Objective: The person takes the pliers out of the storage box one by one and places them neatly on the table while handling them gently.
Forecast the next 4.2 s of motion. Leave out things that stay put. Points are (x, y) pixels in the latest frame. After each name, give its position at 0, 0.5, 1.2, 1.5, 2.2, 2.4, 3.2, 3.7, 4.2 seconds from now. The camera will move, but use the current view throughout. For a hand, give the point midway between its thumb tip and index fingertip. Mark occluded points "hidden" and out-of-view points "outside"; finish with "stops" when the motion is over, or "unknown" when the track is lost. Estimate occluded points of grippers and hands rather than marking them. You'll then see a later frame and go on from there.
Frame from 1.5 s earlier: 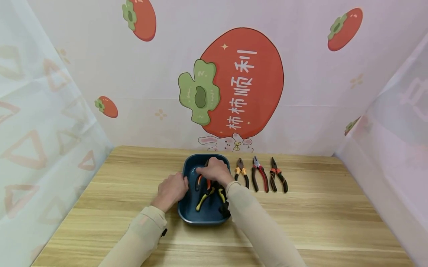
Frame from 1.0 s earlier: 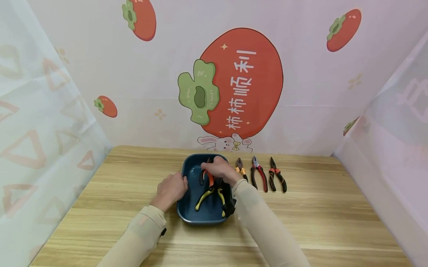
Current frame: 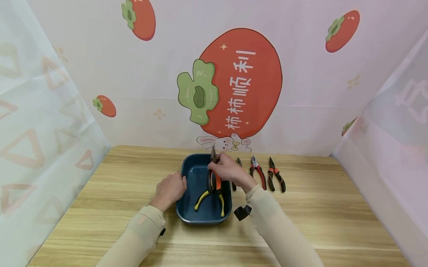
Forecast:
orange and black pliers: (215, 171) (226, 170) (252, 171) (261, 172) (278, 174) (285, 174) (292, 172) stops
right hand: (208, 166) (218, 162) (245, 165) (254, 167) (272, 170) (277, 169) (286, 168) (288, 169) (286, 174)

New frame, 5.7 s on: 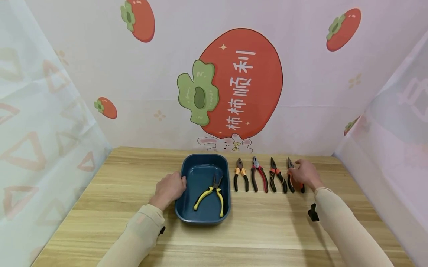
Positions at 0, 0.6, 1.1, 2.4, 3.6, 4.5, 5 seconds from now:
right hand: (290, 166) (278, 163) (255, 165) (207, 168) (204, 178) (201, 182) (200, 177)

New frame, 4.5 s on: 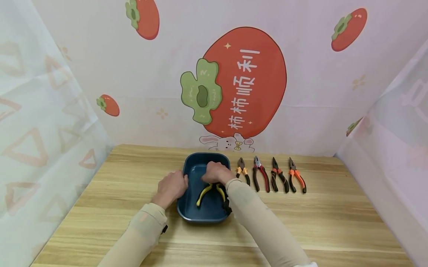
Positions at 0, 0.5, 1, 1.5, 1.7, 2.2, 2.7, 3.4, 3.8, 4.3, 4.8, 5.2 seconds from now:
yellow-handled pliers: (213, 188) (212, 184) (209, 184) (209, 185) (210, 184) (212, 183) (213, 179) (217, 174) (228, 171) (248, 172) (266, 174) (284, 176)
right hand: (203, 181) (202, 176) (203, 177) (203, 178) (203, 181) (202, 182) (202, 178) (208, 174) (218, 171) (240, 171) (259, 173) (277, 174)

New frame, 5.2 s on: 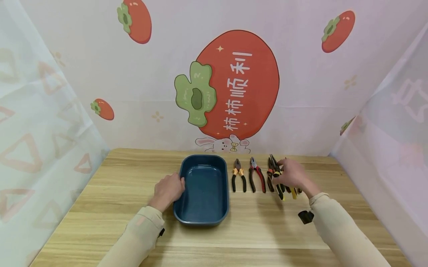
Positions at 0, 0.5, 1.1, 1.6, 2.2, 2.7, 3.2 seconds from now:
yellow-handled pliers: (280, 176) (299, 176) (311, 175) (312, 175) (310, 176) stops
right hand: (272, 175) (291, 174) (304, 173) (306, 173) (306, 173) (304, 179) (303, 176)

